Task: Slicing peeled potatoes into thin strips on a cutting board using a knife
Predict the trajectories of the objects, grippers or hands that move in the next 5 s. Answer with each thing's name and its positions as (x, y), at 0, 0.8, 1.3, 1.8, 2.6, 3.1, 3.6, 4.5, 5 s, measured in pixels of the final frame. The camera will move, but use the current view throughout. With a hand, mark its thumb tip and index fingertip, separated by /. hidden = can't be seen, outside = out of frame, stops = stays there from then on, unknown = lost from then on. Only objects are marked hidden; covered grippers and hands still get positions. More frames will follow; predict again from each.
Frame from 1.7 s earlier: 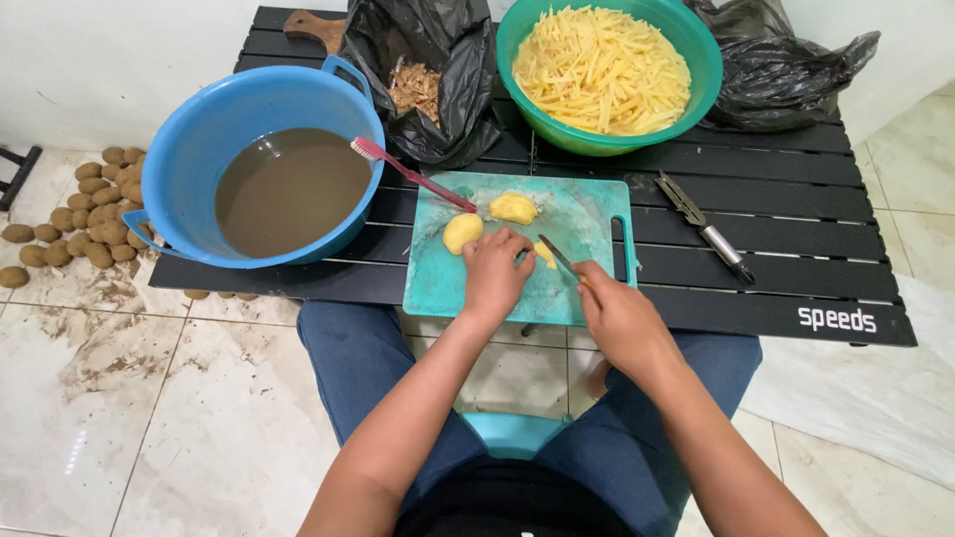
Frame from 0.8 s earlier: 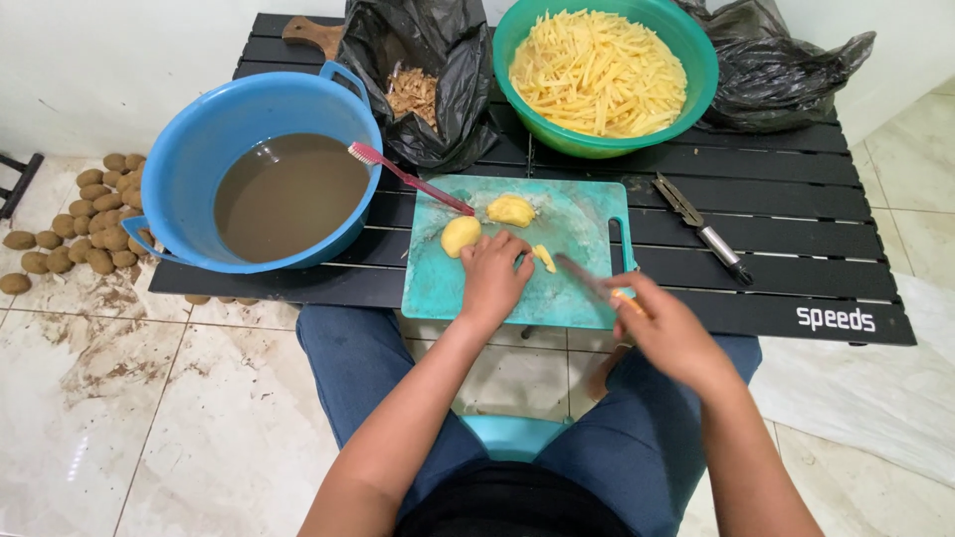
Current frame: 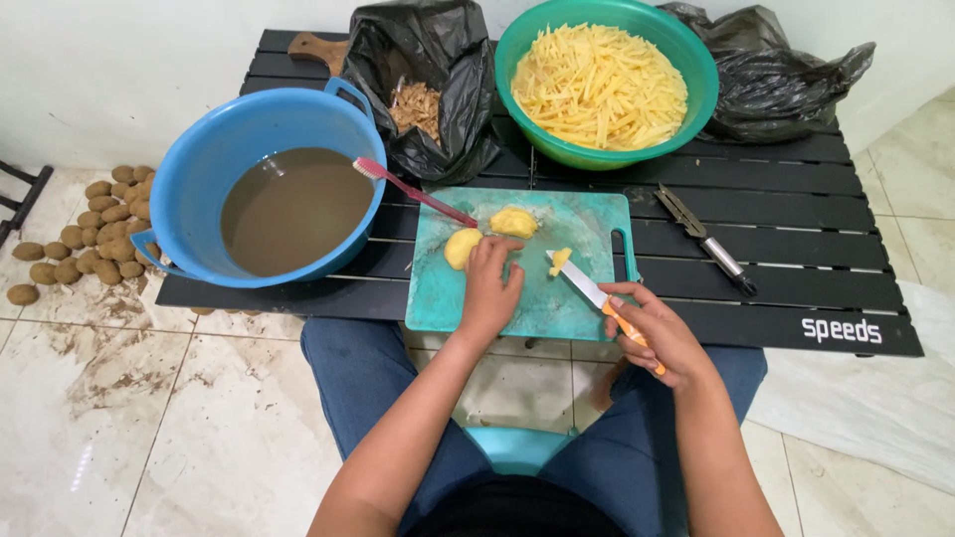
orange-handled knife: (606, 306) (630, 161) (623, 280) (639, 273) stops
left hand: (514, 268)/(522, 251) (524, 270)/(528, 259) (518, 261)/(522, 246) (526, 237)/(521, 225) (540, 258)/(537, 238) (562, 297)/(553, 297) (541, 392)/(546, 382) (541, 365)/(544, 333) (519, 352)/(547, 333)
right hand: (613, 301)/(600, 287) (622, 196)/(626, 161) (620, 302)/(633, 271) (627, 297)/(643, 276) stops

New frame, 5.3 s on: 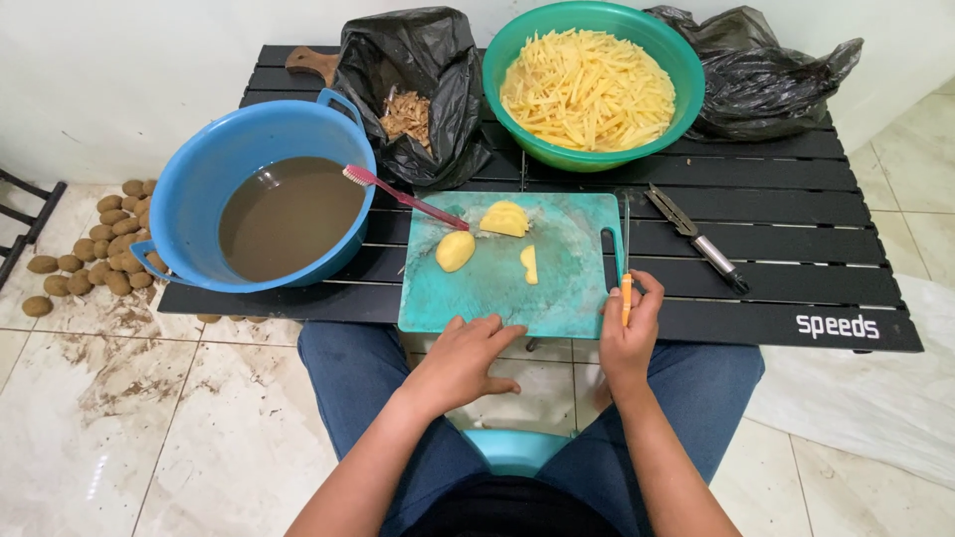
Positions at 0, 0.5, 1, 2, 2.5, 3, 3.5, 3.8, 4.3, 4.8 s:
orange-handled knife: (627, 272) (622, 271) (581, 273) (570, 258) (575, 279) (606, 306) (566, 259) (571, 267) (592, 296) (587, 281)
potato slice cut into strips: (528, 264) (529, 265) (547, 263) stops
left hand: (514, 388)/(523, 336) (524, 296)/(521, 263) (554, 286)/(543, 254) stops
right hand: (618, 294)/(630, 276) (618, 291)/(627, 273) (586, 294)/(584, 267) (578, 268)/(569, 259) (590, 295)/(579, 280) (619, 318)/(610, 301) (577, 270)/(567, 261) (587, 277)/(573, 267) (609, 314)/(595, 294) (597, 291)/(588, 280)

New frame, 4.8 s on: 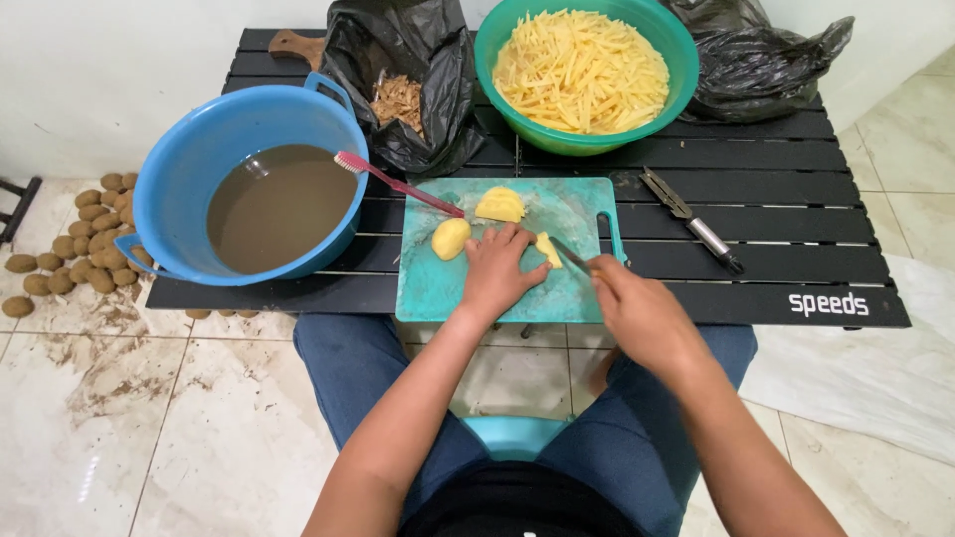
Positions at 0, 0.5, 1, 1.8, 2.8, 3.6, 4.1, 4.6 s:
orange-handled knife: (585, 267) (562, 250) (564, 251) (571, 256) (603, 300) (568, 264) (577, 273) (598, 272)
left hand: (549, 267)/(532, 246) (549, 265)/(531, 247) (548, 267)/(532, 247) (551, 266)/(533, 248) (548, 266)/(531, 249) (538, 253)/(535, 250) stops
right hand: (595, 278)/(585, 266) (570, 262)/(562, 253) (575, 262)/(563, 251) (583, 270)/(572, 263) (615, 315)/(603, 301) (575, 277)/(565, 266) (591, 288)/(577, 271) (606, 275)/(596, 258)

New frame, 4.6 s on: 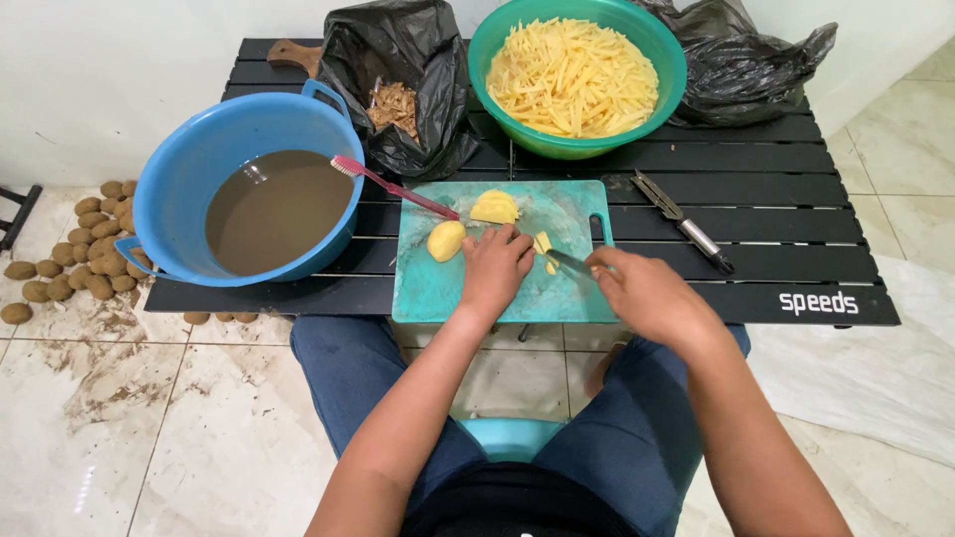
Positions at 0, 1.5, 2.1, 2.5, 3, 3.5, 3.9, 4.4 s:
orange-handled knife: (589, 272) (616, 130) (605, 215) (623, 300) (573, 278) (580, 291) (582, 296) (616, 307)
potato slice cut into strips: (545, 251) (592, 82) hidden hidden hidden hidden hidden hidden
left hand: (534, 251)/(526, 252) (517, 246)/(518, 239) (524, 256)/(523, 246) (541, 272)/(537, 270) stops
right hand: (597, 274)/(588, 259) (617, 150)/(619, 121) (612, 236)/(611, 209) (635, 305)/(623, 289) (580, 293)/(570, 276) (586, 310)/(574, 294) (590, 317)/(580, 299) (634, 318)/(616, 299)

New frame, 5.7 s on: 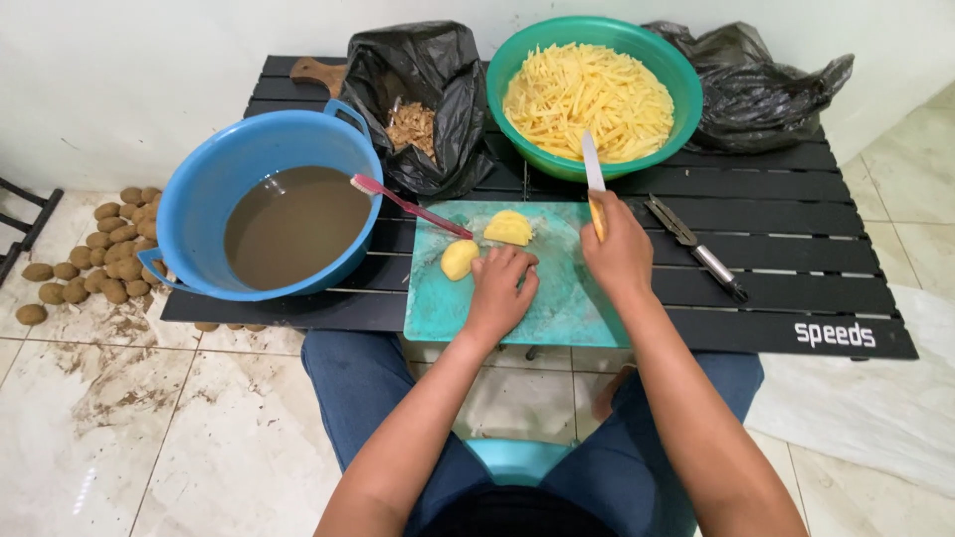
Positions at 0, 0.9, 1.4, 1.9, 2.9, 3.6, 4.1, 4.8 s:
orange-handled knife: (597, 191) (607, 257) (617, 258) (617, 256) (579, 274) (572, 273) (587, 297) (591, 283)
potato slice cut into strips: hidden hidden hidden (525, 246) (556, 278) stops
left hand: (533, 270)/(536, 267) (512, 254)/(516, 230) (511, 218)/(505, 211) (517, 236)/(515, 221) (558, 301)/(549, 274) stops
right hand: (589, 227)/(589, 195) (600, 286)/(612, 259) (610, 283)/(617, 259) (608, 284)/(617, 258) (584, 288)/(574, 268) (579, 283)/(571, 271) (600, 309)/(590, 292) (600, 294)/(588, 277)

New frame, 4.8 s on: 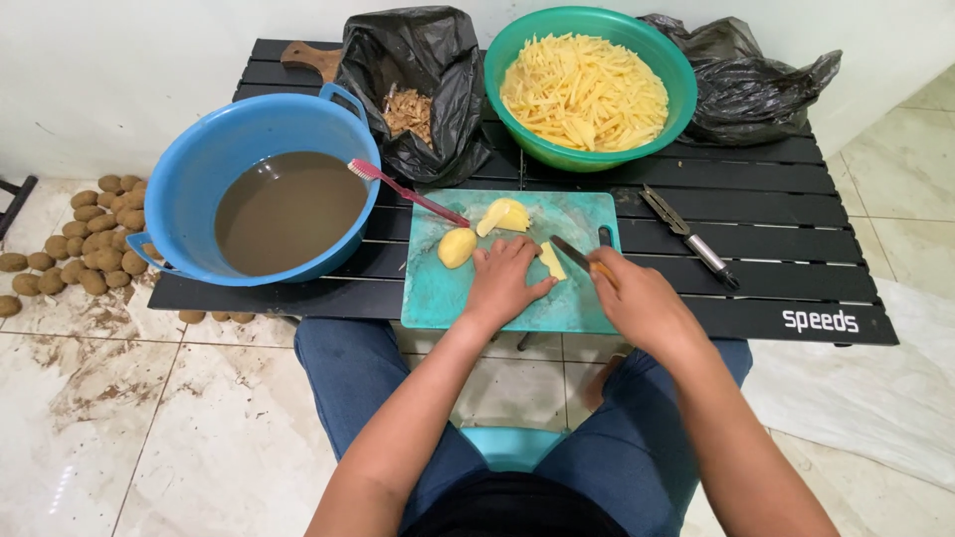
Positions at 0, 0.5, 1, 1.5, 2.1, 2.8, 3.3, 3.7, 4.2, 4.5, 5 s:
orange-handled knife: (589, 265) (571, 258) (598, 297) (582, 266) (574, 268) (597, 296) (627, 286) (627, 282) (605, 281) (629, 226) (592, 91)
potato slice cut into strips: (551, 261) (551, 261) (550, 259) (552, 262) (553, 262) (551, 258) (552, 259) (552, 259) (548, 254) (582, 175) (574, 12)
left hand: (551, 283)/(538, 258) (553, 282)/(537, 257) (551, 282)/(535, 257) (550, 280)/(534, 261) (553, 280)/(536, 259) (551, 280)/(536, 259) (549, 281)/(534, 260) (546, 276)/(535, 262) (532, 262)/(528, 245) (520, 246)/(519, 239) (521, 246)/(523, 240)
right hand: (598, 276)/(586, 259) (582, 268)/(571, 252) (612, 314)/(599, 300) (590, 277)/(580, 263) (586, 282)/(575, 267) (608, 311)/(597, 290) (638, 302)/(621, 284) (639, 282)/(628, 274) (615, 280)/(604, 271) (639, 229)/(632, 214) (580, 107)/(588, 76)

